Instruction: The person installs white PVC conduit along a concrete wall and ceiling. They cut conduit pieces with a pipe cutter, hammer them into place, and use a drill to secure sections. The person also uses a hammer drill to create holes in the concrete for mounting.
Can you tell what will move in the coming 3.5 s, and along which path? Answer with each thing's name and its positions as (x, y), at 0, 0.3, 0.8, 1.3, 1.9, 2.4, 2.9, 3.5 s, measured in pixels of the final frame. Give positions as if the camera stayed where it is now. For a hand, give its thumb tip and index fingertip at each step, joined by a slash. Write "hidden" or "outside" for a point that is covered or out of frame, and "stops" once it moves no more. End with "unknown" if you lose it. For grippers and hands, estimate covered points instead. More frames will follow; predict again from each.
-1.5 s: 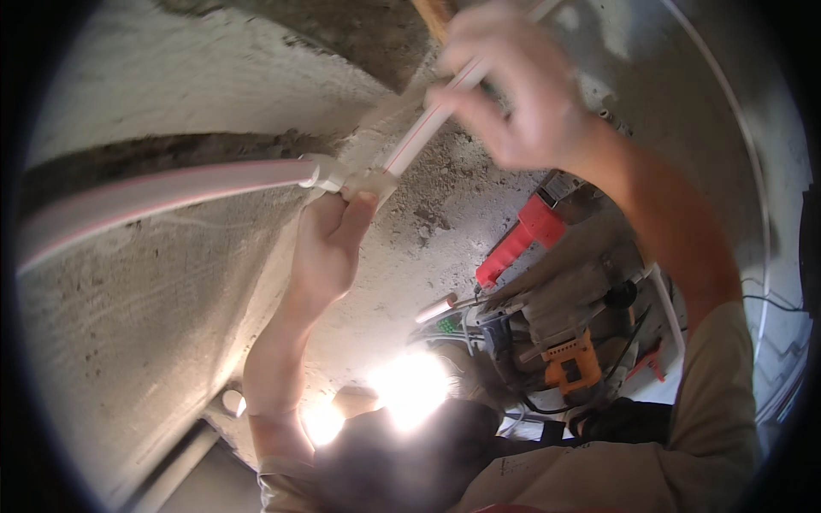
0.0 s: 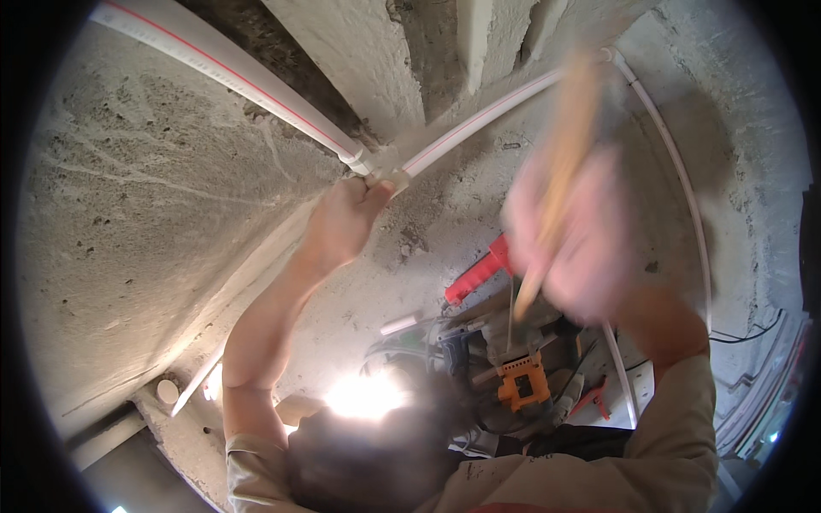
hammer with wooden handle: (564, 167) (405, 365) (477, 322) stops
white red-striped pipe assembly with tee fitting: (390, 181) (386, 170) (377, 174) (369, 180) (375, 175) (384, 179) (370, 178) (363, 177)
left hand: (386, 181)/(369, 218) (380, 171)/(362, 208) (378, 195)/(356, 187) (359, 203)/(349, 203) (371, 197)/(353, 200) (335, 221)/(318, 219) (321, 215)/(316, 224) (319, 208)/(311, 225)
right hand: (608, 156)/(553, 211) (432, 377)/(437, 366) (435, 162)/(452, 136) (427, 159)/(443, 137) (394, 191)/(394, 161) (424, 167)/(431, 140) (423, 160)/(442, 142) (426, 158)/(439, 142)

